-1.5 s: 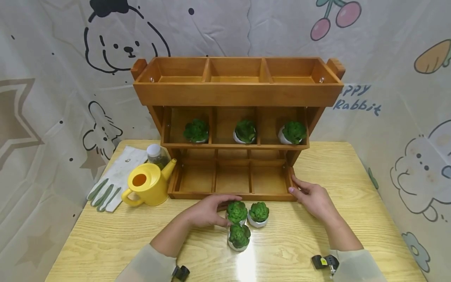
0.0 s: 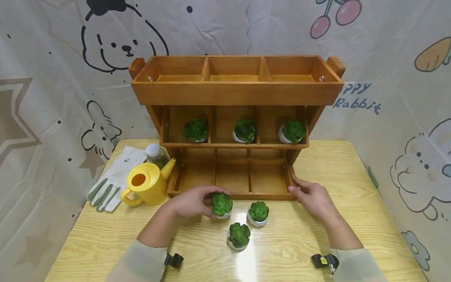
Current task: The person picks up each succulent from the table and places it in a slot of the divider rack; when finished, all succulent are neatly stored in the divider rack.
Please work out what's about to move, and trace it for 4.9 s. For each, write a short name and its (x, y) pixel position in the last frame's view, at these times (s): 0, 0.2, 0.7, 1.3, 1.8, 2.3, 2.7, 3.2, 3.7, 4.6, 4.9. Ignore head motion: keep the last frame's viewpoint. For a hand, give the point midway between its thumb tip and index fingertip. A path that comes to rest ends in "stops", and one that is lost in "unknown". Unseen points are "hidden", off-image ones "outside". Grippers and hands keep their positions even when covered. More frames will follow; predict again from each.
green succulent in white pot: (222, 206) (216, 199) (206, 184) (201, 180) stops
left hand: (224, 204) (217, 198) (207, 184) (202, 179) (204, 179) (204, 181) (203, 181) (202, 178) (204, 176) (211, 183) (213, 189)

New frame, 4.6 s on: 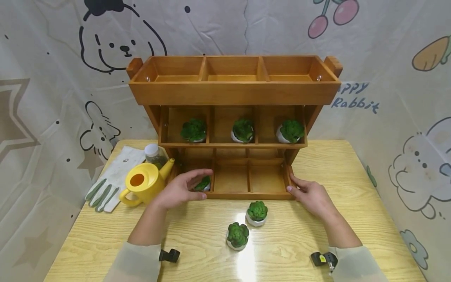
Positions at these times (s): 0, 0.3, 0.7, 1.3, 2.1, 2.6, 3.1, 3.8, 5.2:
green succulent in white pot: (237, 237) (237, 237) (237, 237) (237, 237) (237, 237) (238, 236) (238, 236) (234, 226) (231, 187)
left hand: (209, 183) (212, 188) (216, 195) (224, 207) (234, 226) (238, 234) (239, 237) (234, 227) (233, 190)

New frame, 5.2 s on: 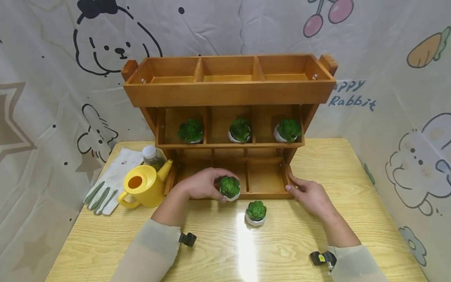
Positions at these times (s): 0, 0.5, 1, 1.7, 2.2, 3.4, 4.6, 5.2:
green succulent in white pot: (230, 188) (235, 182) stops
left hand: (231, 190) (236, 184) (238, 181) (240, 183) (240, 182) (240, 180) (252, 199) (256, 206)

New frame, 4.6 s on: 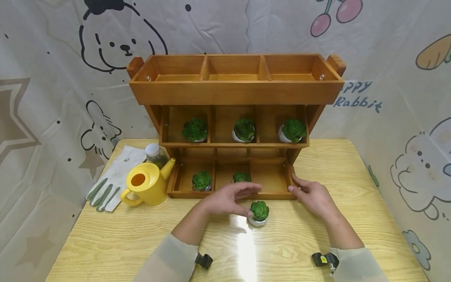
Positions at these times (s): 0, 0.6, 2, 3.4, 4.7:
green succulent in white pot: (259, 213) (259, 213) (259, 213) (263, 196) (269, 179)
left hand: (255, 199) (259, 206) (260, 211) (264, 195) (269, 179)

